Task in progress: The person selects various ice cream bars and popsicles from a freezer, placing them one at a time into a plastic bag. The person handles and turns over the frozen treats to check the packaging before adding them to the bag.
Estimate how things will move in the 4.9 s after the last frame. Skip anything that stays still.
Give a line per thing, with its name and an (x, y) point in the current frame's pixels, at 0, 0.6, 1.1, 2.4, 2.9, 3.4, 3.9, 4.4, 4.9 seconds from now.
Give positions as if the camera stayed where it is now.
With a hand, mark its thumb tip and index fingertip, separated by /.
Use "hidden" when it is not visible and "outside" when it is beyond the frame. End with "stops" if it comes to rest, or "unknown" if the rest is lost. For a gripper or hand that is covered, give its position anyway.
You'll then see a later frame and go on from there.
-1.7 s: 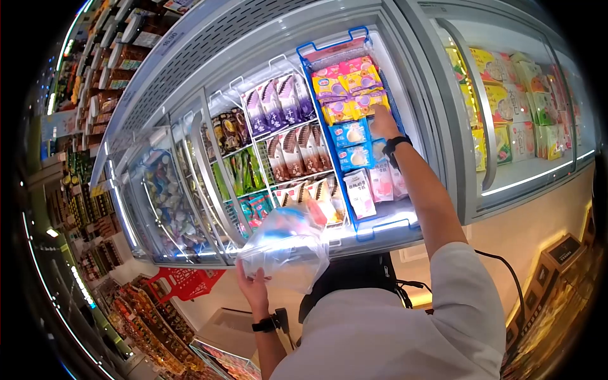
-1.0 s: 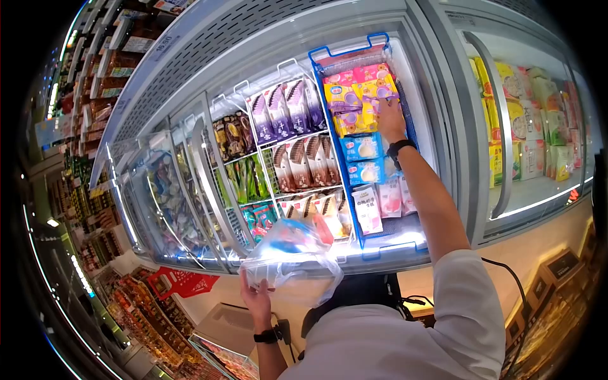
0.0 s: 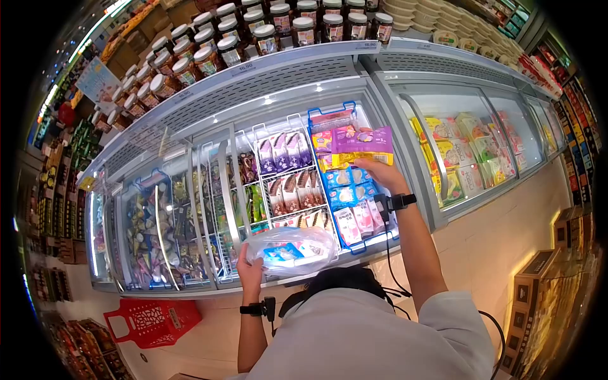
clear plastic bag: (290, 252) (288, 257) (289, 256) (284, 266) (285, 266) (290, 255) (292, 250) stops
yellow and purple ice cream packet: (362, 146) (353, 163) (338, 177) (275, 259) (279, 266) (287, 259) (293, 250) (294, 245) (299, 241)
left hand: (261, 260)/(248, 242) (265, 268)/(249, 248) (264, 271)/(247, 248) (262, 276)/(239, 252) (259, 288)/(242, 264) (270, 284)/(249, 257) (272, 281)/(259, 258) stops
right hand: (356, 161)/(353, 149) (343, 179)/(341, 166) (333, 188)/(331, 175) (291, 271)/(278, 247) (315, 247)/(307, 236) (321, 227)/(314, 215) (321, 204)/(319, 203) (307, 200)/(313, 195) (304, 196)/(310, 192)

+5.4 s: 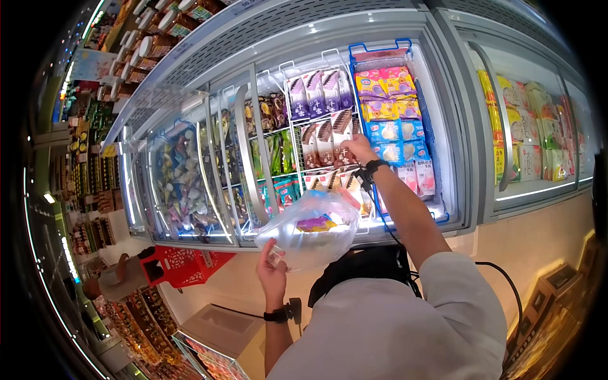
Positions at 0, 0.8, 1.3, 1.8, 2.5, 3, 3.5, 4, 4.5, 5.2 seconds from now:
clear plastic bag: (312, 229) (300, 235) (299, 237) (299, 241) (291, 255) (296, 249) (285, 242) (290, 229) (298, 233) (296, 236)
yellow and purple ice cream packet: (316, 224) (300, 241) (293, 245) (290, 248) (272, 258) (277, 255) (283, 250) (290, 243) (294, 238) (289, 246)
brown and white ice cream packet: (344, 138) (339, 132) (340, 157) (335, 157) (291, 248) (301, 251) (302, 237) (305, 226) (310, 222) (307, 231)
orange and white ice cream packet: (351, 183) (351, 183) (351, 183) (351, 183) (351, 183) (351, 183) (351, 183) (351, 183) (350, 188) (385, 171)
left hand: (282, 264)/(273, 240) (272, 255)/(258, 229) (273, 256)/(260, 230) (271, 255)/(259, 230) (266, 261)/(244, 236) (261, 262)/(251, 240) (257, 266)/(242, 244) (264, 264)/(240, 244) (271, 269)/(247, 251) (269, 269)/(248, 245)
right hand: (342, 145)/(344, 145) (340, 147)/(339, 127) (361, 176)/(312, 159) (348, 171)/(316, 167) (311, 244)/(299, 229) (335, 222)/(330, 219) (317, 215)/(314, 203) (358, 191)/(361, 188) (349, 190)/(356, 186) (393, 162)/(385, 154)

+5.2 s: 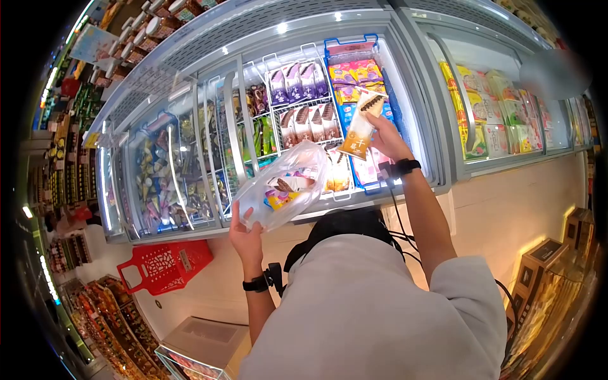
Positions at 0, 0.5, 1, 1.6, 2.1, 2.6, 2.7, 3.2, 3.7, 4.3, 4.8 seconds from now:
clear plastic bag: (285, 187) (283, 189) (284, 191) (281, 197) (279, 196) (280, 195) (274, 197) (284, 184) (288, 175) stops
yellow and purple ice cream packet: (278, 199) (275, 205) (271, 210) hidden hidden hidden hidden hidden hidden hidden hidden
brown and white ice cream packet: (295, 183) (291, 190) (291, 192) (280, 200) (285, 198) (289, 195) (288, 196) (296, 183) (297, 170) stops
orange and white ice cream packet: (362, 124) (352, 116) (373, 126) (343, 138) (268, 206) (270, 204) (265, 203) (279, 195) (279, 181) stops
purple and white ice cream packet: (309, 81) (309, 81) (309, 81) (309, 81) (309, 81) (309, 81) (309, 81) (309, 81) (309, 81) (307, 78) (323, 74)
left hand: (258, 224)/(237, 201) (259, 226)/(239, 200) (259, 227)/(241, 200) (262, 225)/(240, 199) (259, 220)/(232, 199) (254, 222)/(231, 201) (245, 224)/(223, 201) (257, 217)/(233, 194) (261, 205)/(233, 179) stops
right hand: (368, 114)/(361, 113) (363, 111)/(355, 101) (382, 112)/(346, 102) (348, 129)/(331, 125) (285, 203)/(269, 186) (317, 166)/(308, 160) (316, 166)/(305, 160) (322, 144)/(322, 143) (313, 100)/(313, 101) (294, 94)/(299, 97) (320, 92)/(318, 80)

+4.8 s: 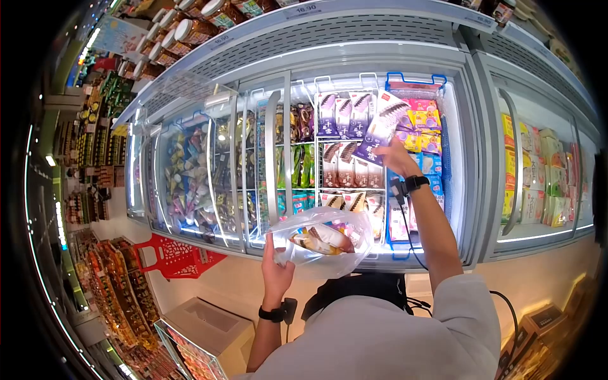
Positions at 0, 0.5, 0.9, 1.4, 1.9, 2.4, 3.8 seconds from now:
clear plastic bag: (323, 242) (321, 247) (316, 256) (312, 252) (311, 256) (319, 261) (318, 242)
brown and white ice cream packet: (333, 237) (329, 249) (320, 259) hidden hidden hidden hidden
orange and white ice cream packet: (314, 243) (309, 254) (302, 259) (297, 262) (296, 263) (304, 261) hidden
purple and white ice cream packet: (381, 127) (404, 173) (325, 244) (310, 253) (312, 253) (327, 261) hidden
left hand: (288, 263)/(267, 233) (288, 267)/(268, 239) (293, 269)/(269, 242) (291, 276)/(266, 247) (283, 274)/(257, 247) (294, 281)/(267, 254) (286, 280)/(264, 251)
right hand: (373, 150)/(373, 131) (400, 190)/(397, 177) (335, 256)/(331, 232) (356, 234)/(353, 223) (368, 238)/(357, 227) (376, 209)/(375, 206) (306, 176)/(305, 174)

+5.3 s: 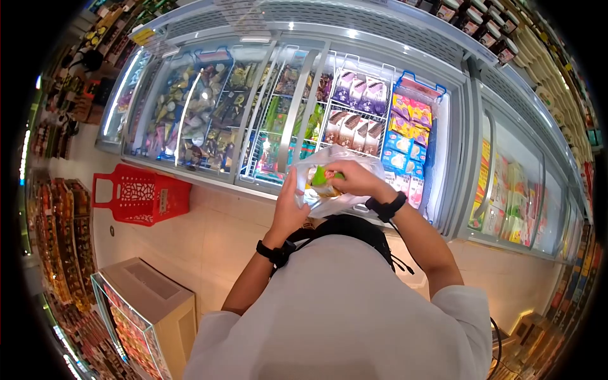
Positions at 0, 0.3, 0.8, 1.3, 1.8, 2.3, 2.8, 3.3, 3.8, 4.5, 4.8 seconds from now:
green popsicle packet: (323, 178) (322, 196) (341, 194) hidden hidden hidden (339, 190) (336, 196) (331, 195) (330, 195) hidden
teal ice cream packet: (307, 152) (307, 152) (307, 152) (307, 152) (302, 161) (313, 136) (383, 107) (435, 122) (456, 134) (334, 168) (325, 190)
left hand: (306, 202)/(293, 167) (300, 207)/(297, 173) (300, 217)/(313, 207) (304, 226)/(314, 219) (305, 223)/(313, 215) (302, 217)/(312, 212) (304, 203)/(315, 181) (304, 203)/(315, 178) (303, 204)/(314, 177) (302, 200)/(295, 163) (298, 200)/(289, 164)
right hand: (332, 182)/(325, 171) (334, 184)/(330, 177) (366, 146)/(364, 144) (304, 153)/(308, 155) (296, 158)/(297, 154) (321, 127)/(319, 126) (396, 92)/(388, 92) (437, 97)/(413, 82) (467, 108)/(441, 83) (336, 167)/(334, 150) (358, 161)/(356, 155)

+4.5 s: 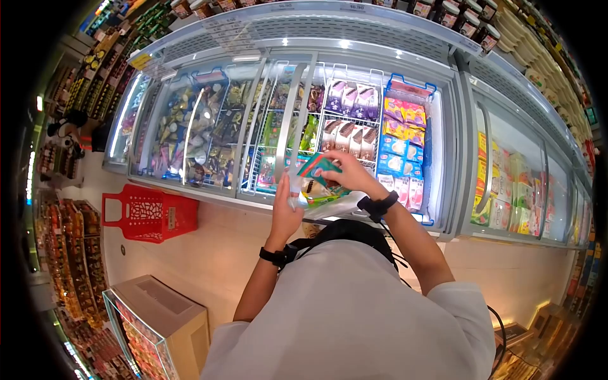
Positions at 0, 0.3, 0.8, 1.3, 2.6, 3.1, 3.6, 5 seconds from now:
clear plastic bag: (328, 190) (328, 187) (331, 183) (332, 175) (330, 174) (333, 182) (334, 183) (325, 181)
teal ice cream packet: (321, 173) (315, 195) (322, 188) (329, 169) (323, 175) (321, 191) (319, 196) (300, 194)
dark purple ice cream packet: (315, 100) (315, 100) (315, 100) (315, 100) (343, 88) (374, 50) (369, 39) (322, 179)
right hand: (324, 172)/(322, 157) (347, 165)/(344, 159) (365, 163)/(366, 159) (326, 124)/(323, 116) (352, 76)/(352, 75) (416, 30)/(413, 34) (436, 26)/(427, 27) (350, 161)/(351, 151)

